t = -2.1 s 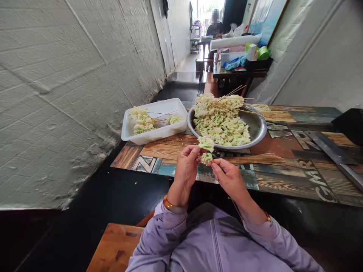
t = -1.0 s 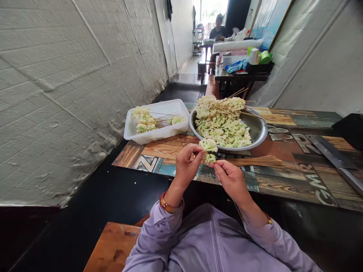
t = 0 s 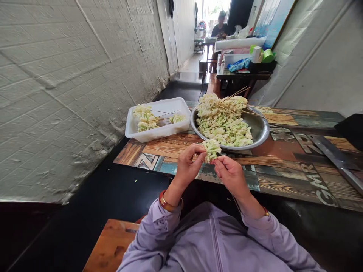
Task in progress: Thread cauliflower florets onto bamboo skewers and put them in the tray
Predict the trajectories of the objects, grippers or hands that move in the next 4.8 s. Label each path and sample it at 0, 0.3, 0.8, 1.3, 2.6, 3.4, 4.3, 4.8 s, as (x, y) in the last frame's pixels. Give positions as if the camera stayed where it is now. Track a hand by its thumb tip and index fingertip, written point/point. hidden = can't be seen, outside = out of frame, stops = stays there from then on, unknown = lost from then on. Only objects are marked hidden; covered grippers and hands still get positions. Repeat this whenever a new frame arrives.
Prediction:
bamboo skewer with cauliflower florets: (212, 154) (212, 151) (204, 150) (205, 152) (225, 149) (222, 151) (224, 151) (222, 155)
small white cauliflower floret: hidden hidden hidden hidden hidden hidden (218, 124) (213, 135)
left hand: (207, 154)/(206, 156) (201, 150)/(206, 155) (202, 145)/(204, 149) (205, 148)/(206, 151) (212, 130)/(213, 129) (217, 137)/(216, 138) (216, 122)/(214, 125) (213, 138)/(210, 136)
right hand: (214, 161)/(210, 166) (216, 162)/(212, 166) (211, 167)/(206, 167) (212, 168)/(206, 169) (228, 158)/(222, 162) (226, 160)/(221, 165) (227, 160)/(221, 164) (226, 164)/(220, 169)

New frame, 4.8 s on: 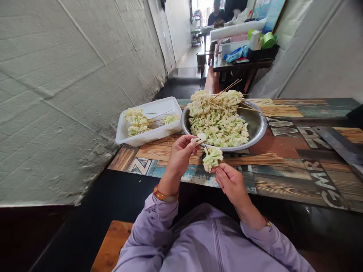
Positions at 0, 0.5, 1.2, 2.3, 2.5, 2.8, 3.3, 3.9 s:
bamboo skewer with cauliflower florets: (212, 159) (209, 163) (205, 164) (202, 165) (203, 164) (201, 165) (196, 167) (197, 159)
small white cauliflower floret: (200, 138) (197, 142) (192, 145) (191, 149) (190, 149) (189, 151) (187, 153) hidden
left hand: (199, 142)/(198, 139) (196, 146)/(194, 144) (190, 151)/(189, 148) (192, 155)/(190, 153) (186, 153)/(189, 149) (188, 153)/(192, 159) (188, 156)/(191, 164) (177, 152)/(188, 154)
right hand: (216, 169)/(211, 173) (213, 173)/(209, 178) (209, 176)/(206, 180) (204, 175)/(202, 182) (205, 175)/(203, 181) (205, 178)/(202, 183) (200, 179)/(200, 184) (204, 170)/(200, 176)

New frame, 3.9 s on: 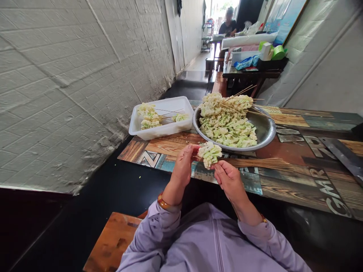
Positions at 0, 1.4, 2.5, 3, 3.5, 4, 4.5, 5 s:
left hand: (192, 145)/(200, 148) (202, 131)/(205, 135) (219, 122)/(216, 122) (218, 114)/(218, 114) (215, 123)/(217, 111) (224, 128)/(228, 127) (224, 126)/(225, 124) (223, 123)/(223, 118)

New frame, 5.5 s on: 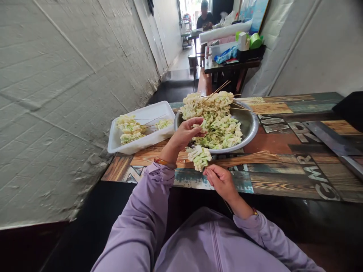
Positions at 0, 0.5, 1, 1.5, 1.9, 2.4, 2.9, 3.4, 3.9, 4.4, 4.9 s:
bamboo skewer with cauliflower florets: (200, 157) (199, 156) (202, 156) (205, 155) (205, 155) (201, 159) (191, 165) (189, 169) (188, 169) stops
cauliflower floret with green stem: hidden hidden hidden hidden (210, 124) (187, 140) (174, 151) (168, 161) (174, 159) (173, 154) (177, 156)
left hand: (205, 128)/(205, 123) (209, 136)/(214, 137) (215, 132)/(217, 131) (226, 140)/(224, 140) (211, 122)/(207, 125) (182, 133)/(184, 137) (176, 154)/(179, 147) (174, 164)/(171, 157) (172, 159)/(170, 157) (172, 159)/(169, 156) (172, 161)/(172, 159)
right hand: (207, 171)/(203, 176) (207, 169)/(203, 175) (209, 169)/(206, 174) (211, 168)/(207, 174) (211, 168)/(206, 174) (208, 173)/(204, 179) (198, 180)/(196, 186) (196, 184)/(193, 190) (196, 185)/(193, 191) (195, 186)/(192, 192) (195, 184)/(192, 189)

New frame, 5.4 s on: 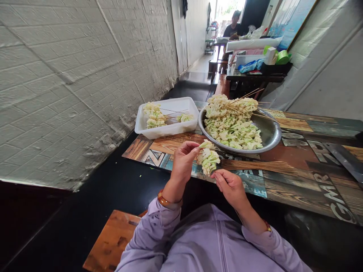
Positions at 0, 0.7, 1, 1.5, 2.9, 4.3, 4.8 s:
bamboo skewer with cauliflower florets: (209, 159) (208, 159) (207, 161) (208, 161) (209, 155) (212, 147) (211, 148)
left hand: (201, 148)/(198, 147) (201, 150)/(199, 148) (202, 151)/(199, 150) (204, 153)/(202, 152) (204, 147)/(204, 148) (216, 147)/(210, 143) (213, 145)/(204, 141)
right hand: (215, 174)/(210, 180) (215, 175)/(210, 181) (215, 175)/(210, 180) (215, 175)/(211, 181) (215, 170)/(211, 175) (215, 162)/(211, 167) (215, 161)/(212, 167)

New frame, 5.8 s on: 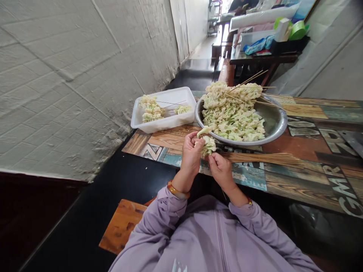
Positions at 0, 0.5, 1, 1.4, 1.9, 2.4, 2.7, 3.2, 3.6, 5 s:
bamboo skewer with cauliflower florets: (207, 144) (205, 145) (205, 145) (206, 145) (203, 145) (202, 145) (202, 144) (201, 144) (197, 144) (175, 88)
left hand: (206, 139)/(197, 134) (201, 134)/(203, 135) (200, 137)/(203, 137) (201, 141)/(200, 137) (199, 140)/(197, 137) (198, 137)/(199, 138) (198, 136)/(198, 138) (197, 138)/(197, 135) (192, 138)/(194, 135) (172, 134)/(179, 130)
right hand: (209, 157)/(208, 164) (208, 158)/(207, 165) (208, 158)/(206, 165) (209, 157)/(206, 164) (205, 159)/(202, 162) (206, 157)/(204, 164) (205, 154)/(204, 160) (203, 154)/(202, 160) (202, 154)/(200, 159) (176, 112)/(184, 115)

